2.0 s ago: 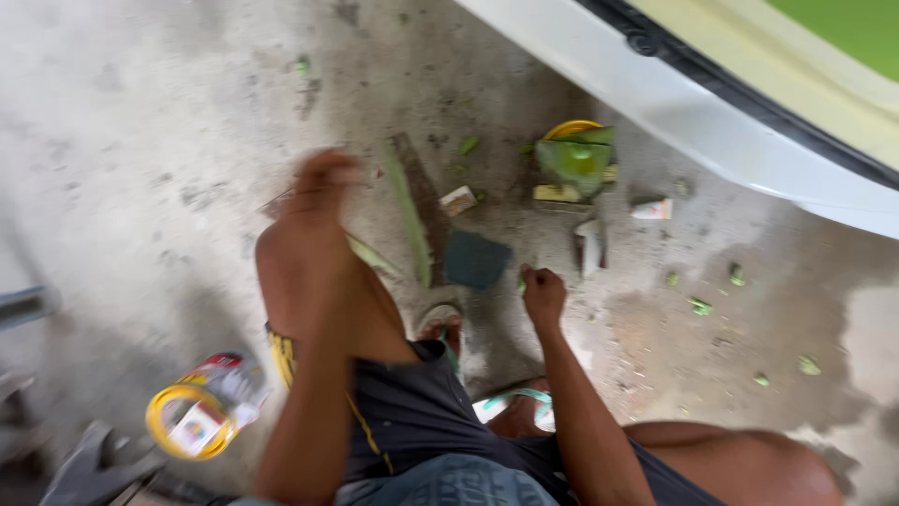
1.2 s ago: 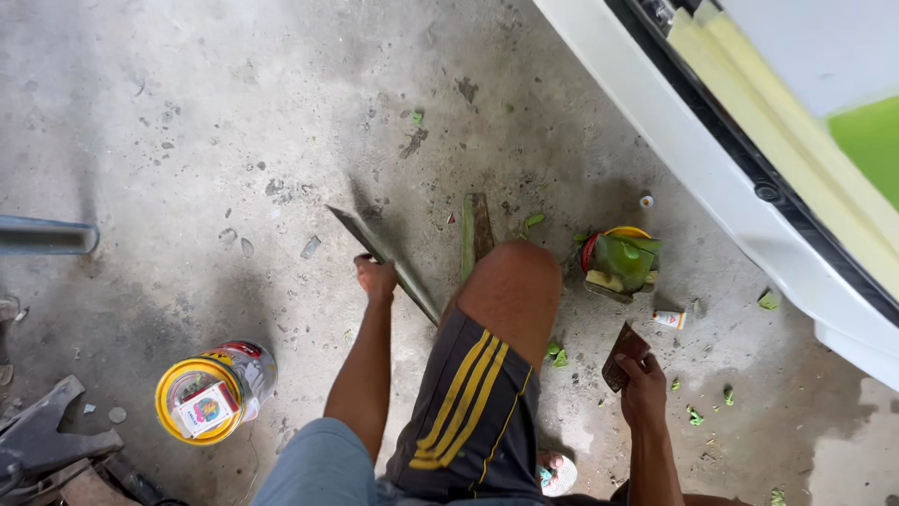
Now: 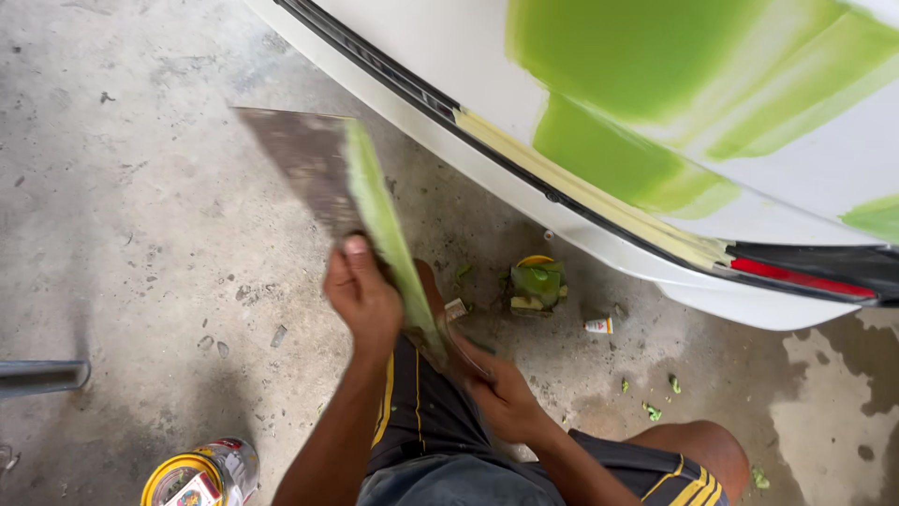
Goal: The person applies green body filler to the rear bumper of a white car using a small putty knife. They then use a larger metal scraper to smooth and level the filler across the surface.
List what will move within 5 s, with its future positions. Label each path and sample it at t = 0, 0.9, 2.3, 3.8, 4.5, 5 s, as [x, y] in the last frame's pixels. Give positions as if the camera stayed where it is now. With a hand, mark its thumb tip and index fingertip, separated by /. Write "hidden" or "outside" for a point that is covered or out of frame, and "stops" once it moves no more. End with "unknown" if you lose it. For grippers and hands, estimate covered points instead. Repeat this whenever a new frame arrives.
long tapered rusty metal scraper: [358, 218] [575, 299] outside outside outside outside
left hand: [357, 246]/[378, 254] [562, 320]/[561, 268] outside outside outside outside
right hand: [466, 372]/[446, 329] [645, 319]/[627, 277] outside outside outside outside

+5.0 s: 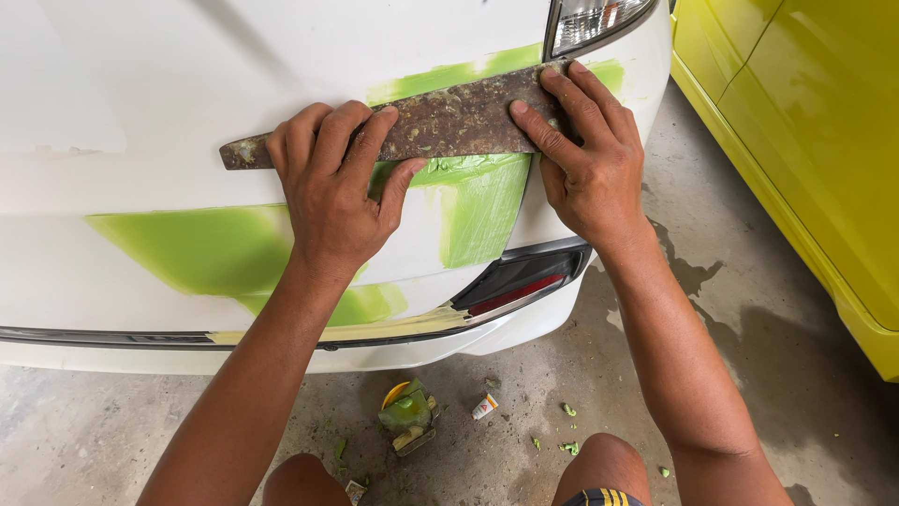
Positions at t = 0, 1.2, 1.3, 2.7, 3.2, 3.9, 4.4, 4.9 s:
long tapered rusty metal scraper: [417, 126] [416, 171] [419, 176] [414, 107] [416, 108] [416, 119] [417, 142] [421, 166]
left hand: [420, 151]/[394, 115] [418, 196]/[391, 165] [417, 200]/[390, 168] [414, 136]/[388, 101] [416, 135]/[393, 98] [417, 147]/[397, 109] [418, 169]/[398, 132] [421, 191]/[402, 158]
right hand: [560, 131]/[516, 108] [547, 174]/[507, 155] [549, 180]/[507, 161] [581, 134]/[521, 93] [575, 118]/[516, 90] [561, 119]/[514, 100] [563, 144]/[513, 121] [561, 164]/[513, 147]

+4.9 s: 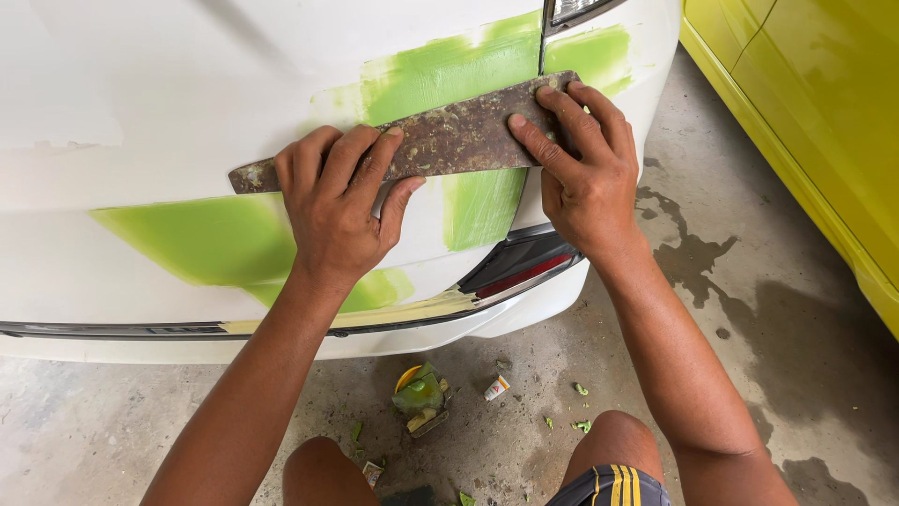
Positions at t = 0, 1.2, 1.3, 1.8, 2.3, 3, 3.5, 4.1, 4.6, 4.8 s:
long tapered rusty metal scraper: [420, 145] [423, 173] [421, 175] [431, 192] [431, 180] [412, 80] [424, 78] [404, 89] [412, 88] [416, 80]
left hand: [421, 170]/[399, 137] [418, 217]/[404, 176] [415, 214]/[402, 180] [432, 234]/[413, 192] [428, 224]/[409, 182] [413, 107]/[389, 83] [431, 102]/[407, 81] [398, 120]/[378, 96] [414, 117]/[393, 96] [416, 108]/[398, 82]
right hand: [564, 137]/[514, 121] [545, 168]/[513, 157] [540, 170]/[508, 157] [570, 188]/[519, 176] [583, 175]/[529, 164] [579, 92]/[519, 58] [596, 91]/[535, 55] [566, 87]/[509, 63] [579, 93]/[523, 61] [582, 85]/[524, 58]

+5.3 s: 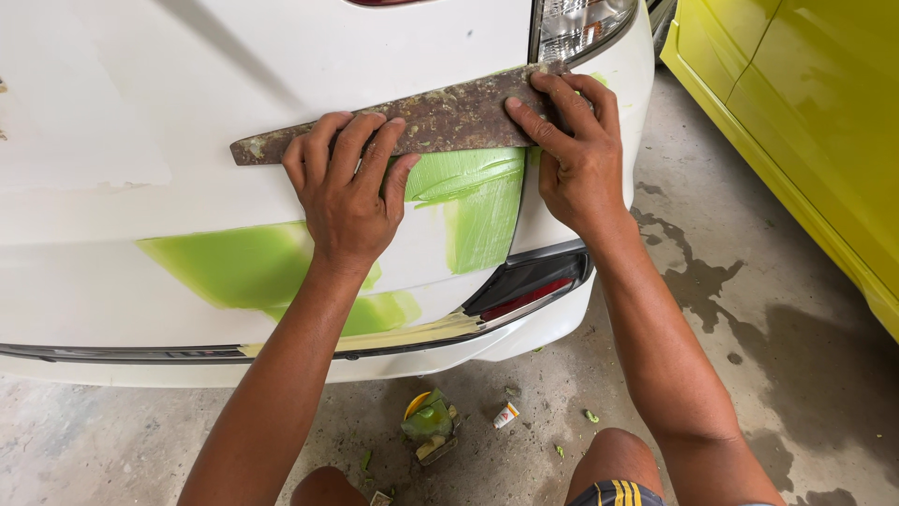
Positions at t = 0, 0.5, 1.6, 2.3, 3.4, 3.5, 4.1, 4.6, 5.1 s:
long tapered rusty metal scraper: [417, 122] [418, 121] [414, 123] [417, 126] [419, 130] [418, 134] [424, 153] [416, 121] [419, 121]
left hand: [413, 151]/[400, 124] [415, 146]/[404, 119] [417, 153]/[400, 116] [417, 153]/[399, 122] [416, 156]/[402, 126] [414, 158]/[401, 129] [422, 175]/[409, 152] [418, 148]/[402, 126] [427, 141]/[409, 123]
right hand: [564, 126]/[511, 103] [554, 126]/[505, 98] [555, 126]/[506, 98] [550, 125]/[506, 103] [555, 132]/[506, 106] [554, 137]/[506, 107] [563, 154]/[513, 127] [561, 121]/[509, 96] [560, 118]/[511, 95]

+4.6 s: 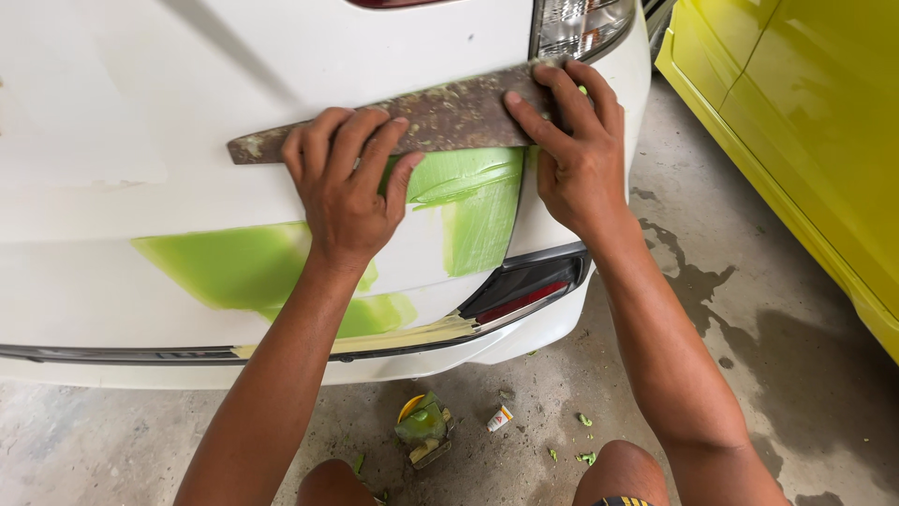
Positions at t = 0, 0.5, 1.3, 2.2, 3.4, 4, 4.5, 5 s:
long tapered rusty metal scraper: [417, 121] [420, 121] [417, 115] [422, 136] [421, 114] [419, 133] [424, 145] [425, 162]
left hand: [419, 149]/[403, 126] [428, 142]/[410, 123] [409, 142]/[401, 111] [417, 162]/[406, 133] [420, 140]/[411, 106] [418, 157]/[412, 126] [418, 168]/[414, 138] [419, 185]/[414, 155]
right hand: [562, 124]/[511, 98] [561, 121]/[513, 97] [553, 113]/[503, 91] [554, 137]/[509, 112] [554, 117]/[506, 91] [559, 140]/[506, 109] [549, 143]/[505, 122] [551, 162]/[503, 140]

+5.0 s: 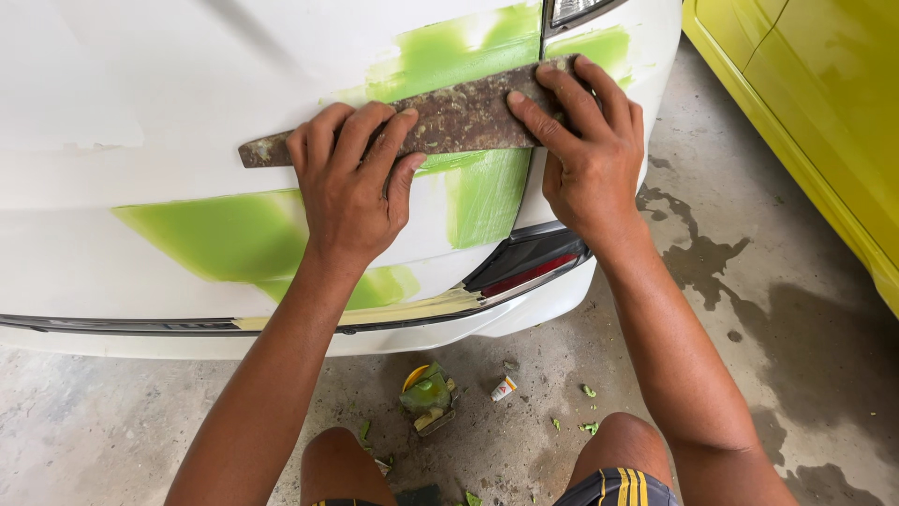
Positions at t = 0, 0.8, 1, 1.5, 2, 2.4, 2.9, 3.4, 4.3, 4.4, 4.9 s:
long tapered rusty metal scraper: [426, 122] [426, 172] [425, 187] [427, 104] [420, 66] [422, 80] [421, 100] [424, 119] [426, 161] [426, 168] [427, 177]
left hand: [419, 148]/[413, 114] [418, 209]/[411, 164] [415, 222]/[412, 183] [425, 137]/[413, 97] [417, 94]/[407, 57] [416, 104]/[408, 73] [414, 125]/[406, 96] [416, 147]/[408, 116] [419, 187]/[409, 159] [420, 195]/[412, 164] [419, 218]/[411, 181]
right hand: [566, 123]/[513, 97] [543, 169]/[503, 156] [535, 184]/[499, 172] [581, 105]/[531, 78] [573, 69]/[521, 40] [570, 76]/[520, 54] [569, 98]/[516, 76] [561, 114]/[514, 92] [556, 159]/[513, 140] [551, 165]/[513, 148] [558, 168]/[513, 157]

